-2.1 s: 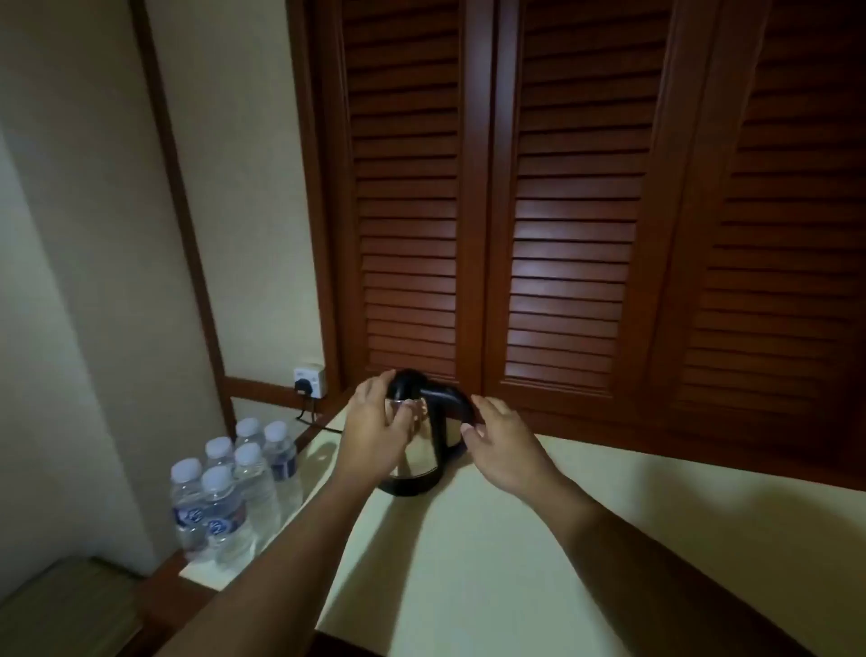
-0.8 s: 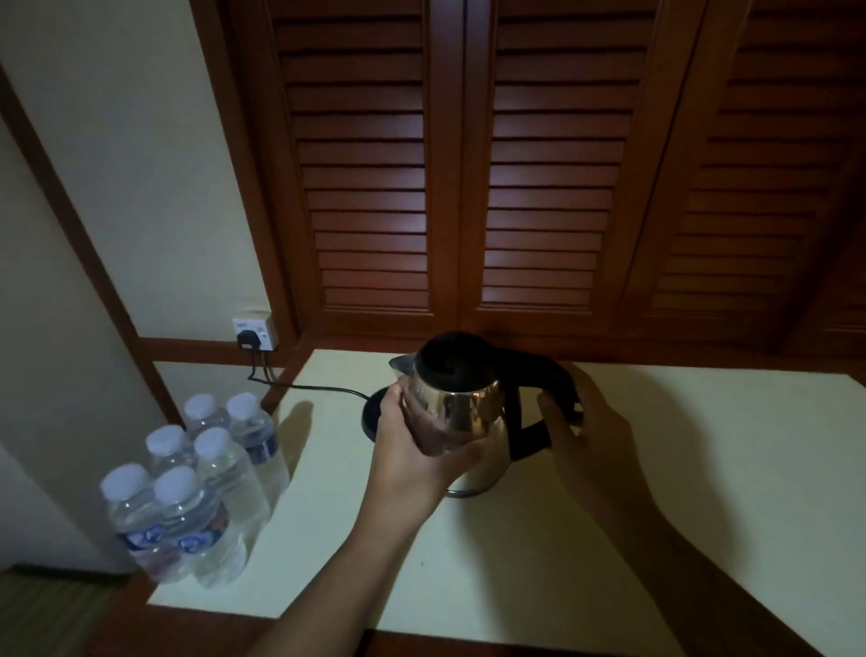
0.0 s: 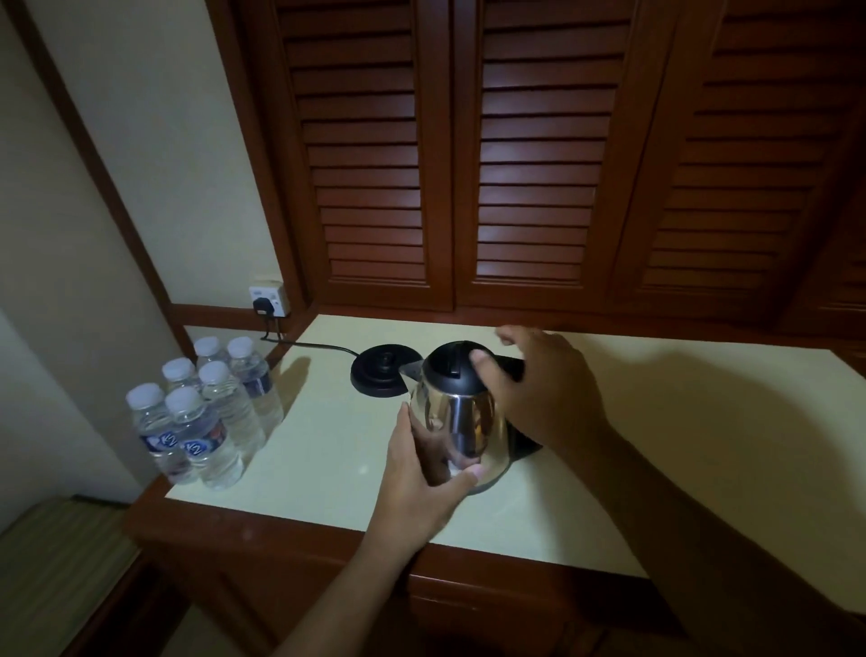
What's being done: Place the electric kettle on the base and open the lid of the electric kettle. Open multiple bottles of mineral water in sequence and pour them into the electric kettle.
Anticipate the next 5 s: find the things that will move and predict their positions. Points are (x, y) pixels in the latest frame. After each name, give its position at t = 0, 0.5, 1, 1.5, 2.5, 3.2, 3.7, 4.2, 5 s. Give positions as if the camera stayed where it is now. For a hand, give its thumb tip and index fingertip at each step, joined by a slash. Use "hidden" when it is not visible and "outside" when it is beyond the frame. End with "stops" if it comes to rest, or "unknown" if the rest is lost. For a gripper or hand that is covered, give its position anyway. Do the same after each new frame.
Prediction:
small water bottle: (204, 440) (204, 440) (204, 440) (204, 440) (208, 438) (302, 448) (439, 457) (418, 448) (398, 364)
white bottle cap: (183, 400) (183, 400) (183, 400) (183, 400) (180, 399) (268, 402) (444, 407) (480, 446) (519, 488)
left hand: (490, 469)/(431, 395) (482, 475)/(433, 402) (483, 472)/(430, 401) (421, 473)/(387, 421) (168, 467)/(157, 431) (305, 484)/(289, 438) (420, 502)/(422, 431) (418, 477)/(410, 417) (397, 385)/(397, 330)
right hand: (478, 351)/(496, 330) (460, 328)/(481, 334) (572, 363)/(546, 359) (462, 476)/(455, 445) (153, 414)/(183, 396) (228, 411)/(259, 407) (460, 429)/(425, 391) (521, 486)/(516, 485) (498, 503)/(547, 470)

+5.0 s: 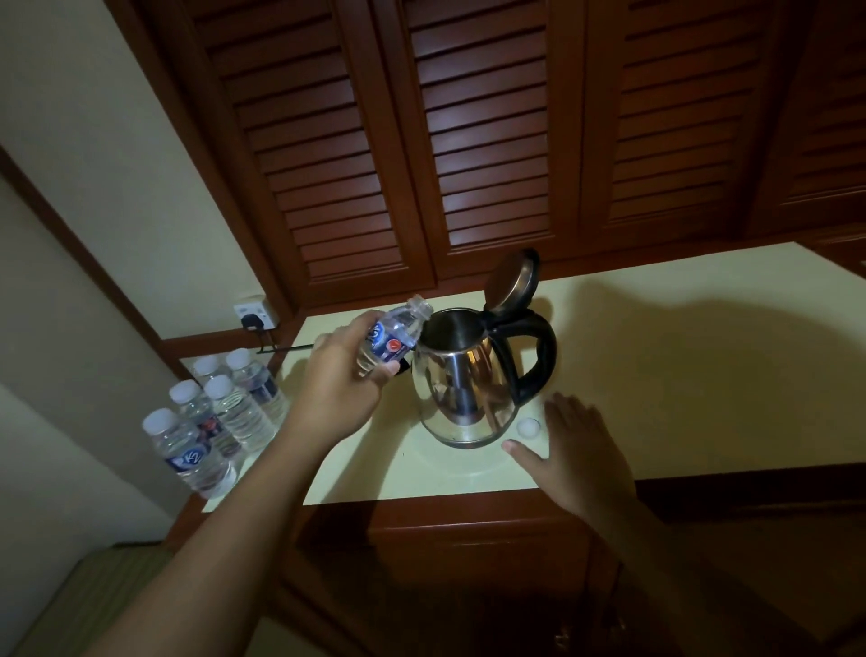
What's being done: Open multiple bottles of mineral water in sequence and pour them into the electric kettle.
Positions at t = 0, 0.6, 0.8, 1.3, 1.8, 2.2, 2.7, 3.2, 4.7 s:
small water bottle: (390, 339) (398, 317) (405, 313) (402, 297) (404, 296) (394, 327) (430, 482) (465, 508) (797, 252)
white bottle cap: (529, 428) (529, 428) (529, 428) (529, 428) (529, 428) (531, 428) (490, 464) (526, 480) outside
left hand: (392, 356)/(381, 305) (362, 340)/(402, 284) (356, 341)/(404, 289) (375, 336)/(419, 286) (373, 337)/(421, 284) (389, 342)/(378, 286) (425, 506)/(427, 471) (455, 492)/(473, 490) (835, 257)/(812, 239)
right hand: (510, 445)/(550, 406) (513, 438)/(547, 398) (516, 438)/(544, 399) (520, 438)/(541, 404) (523, 435)/(537, 400) (528, 432)/(530, 419) (489, 479)/(487, 447) (531, 480)/(519, 446) outside/(861, 193)

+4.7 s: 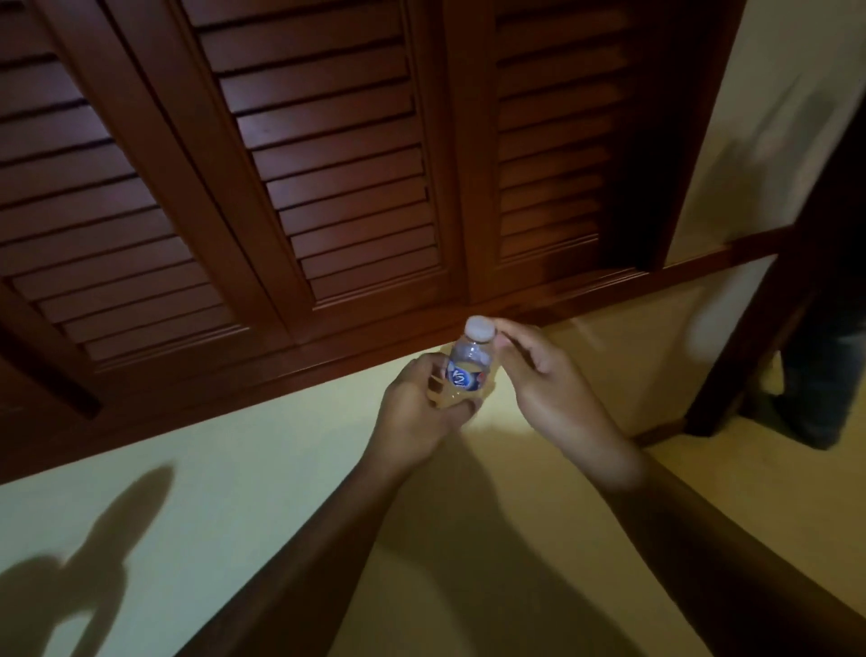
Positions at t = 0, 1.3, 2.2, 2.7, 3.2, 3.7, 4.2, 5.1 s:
small water bottle: (467, 368) (484, 307) stops
white bottle cap: (479, 328) (476, 273) stops
left hand: (477, 401)/(458, 370) (266, 544)/(273, 497) outside outside unknown
right hand: (499, 339)/(483, 323) (298, 551)/(283, 500) outside outside unknown

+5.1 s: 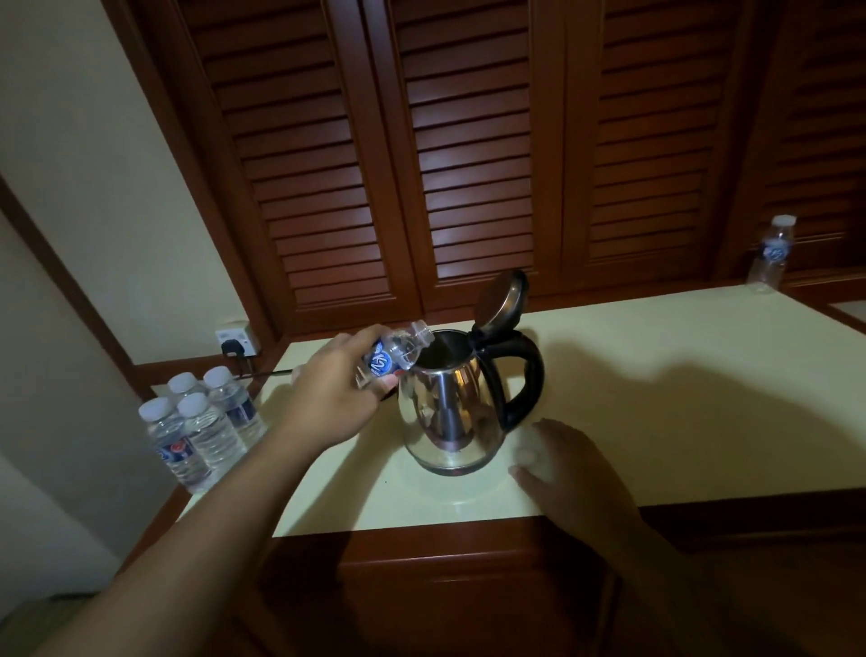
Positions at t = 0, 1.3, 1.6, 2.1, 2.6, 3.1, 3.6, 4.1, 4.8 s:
small water bottle: (388, 356) (393, 312) (389, 310) (400, 411) (473, 509) (558, 478) (729, 367) (821, 281) (751, 249)
white bottle cap: (525, 455) (524, 457) (526, 451) (531, 449) (514, 462) (604, 427) (787, 328) (854, 243) (748, 222)
left hand: (393, 370)/(393, 325) (369, 356)/(420, 304) (364, 358)/(415, 300) (412, 419)/(401, 391) (482, 524)/(468, 480) (542, 459)/(554, 476) (721, 352)/(765, 397) (812, 318)/(792, 288) (763, 273)/(743, 264)
right hand: (515, 467)/(527, 444) (517, 457)/(530, 432) (526, 460)/(527, 455) (533, 446)/(524, 452) (531, 464)/(516, 448) (620, 437)/(595, 410) (764, 329)/(762, 342) (835, 236)/(846, 271) (770, 273)/(773, 256)

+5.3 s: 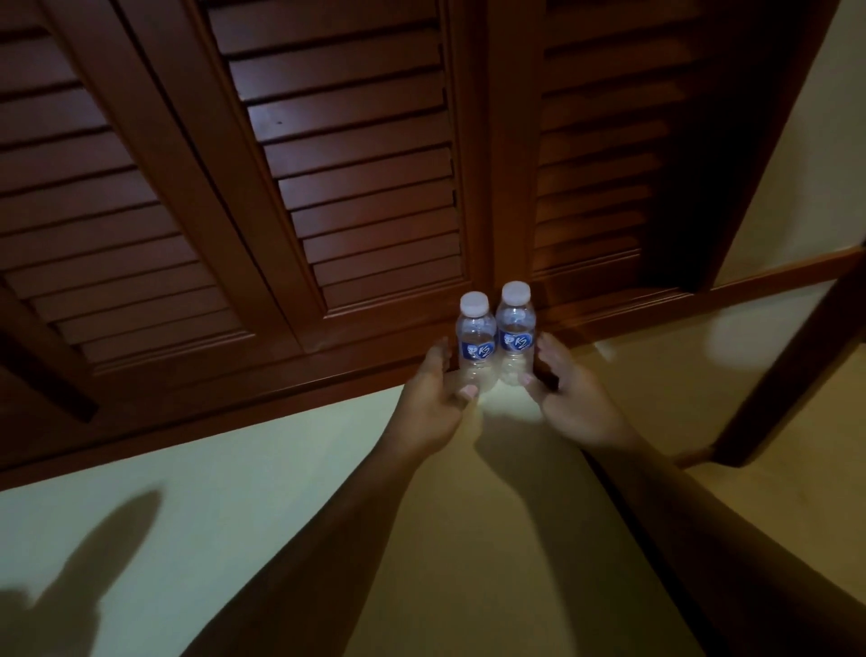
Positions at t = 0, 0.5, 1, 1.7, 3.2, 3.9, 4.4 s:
left hand: (476, 389)/(456, 345) outside/(196, 617) outside unknown
right hand: (521, 376)/(528, 335) outside/(220, 624) outside outside unknown

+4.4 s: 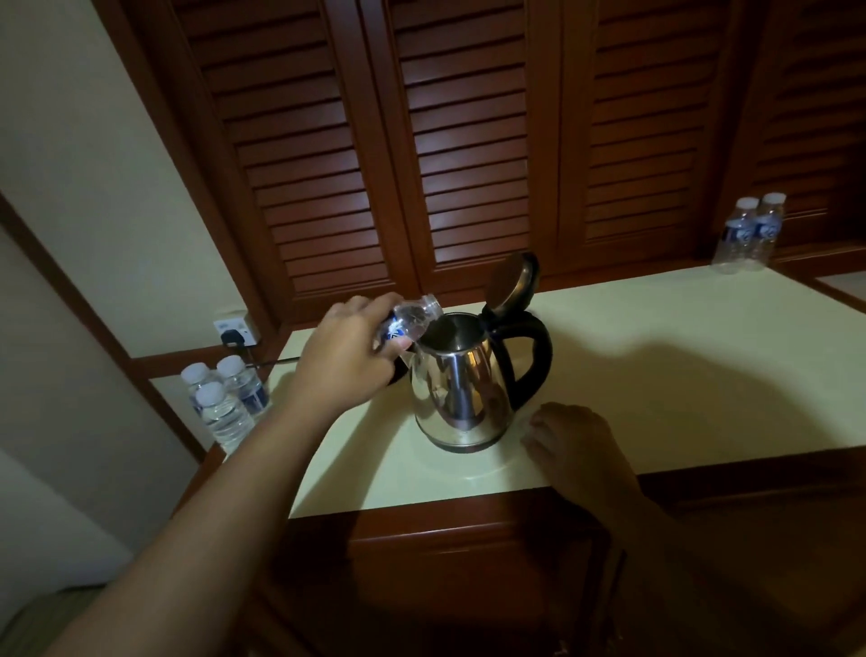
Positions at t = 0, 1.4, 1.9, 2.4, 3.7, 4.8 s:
small water bottle: (401, 326) (396, 294) (389, 342) (444, 518) (761, 318) (802, 229)
white bottle cap: hidden hidden (547, 414) (499, 497) (812, 282) (815, 198)
left hand: (402, 335)/(400, 292) (380, 337)/(427, 291) (398, 337)/(390, 302) (450, 523)/(449, 483) (765, 346)/(748, 318) (795, 262)/(767, 248)
right hand: (528, 436)/(533, 439) (535, 425)/(540, 423) (542, 425)/(541, 407) (502, 518)/(487, 470) (778, 281)/(779, 324) (819, 267)/(806, 252)

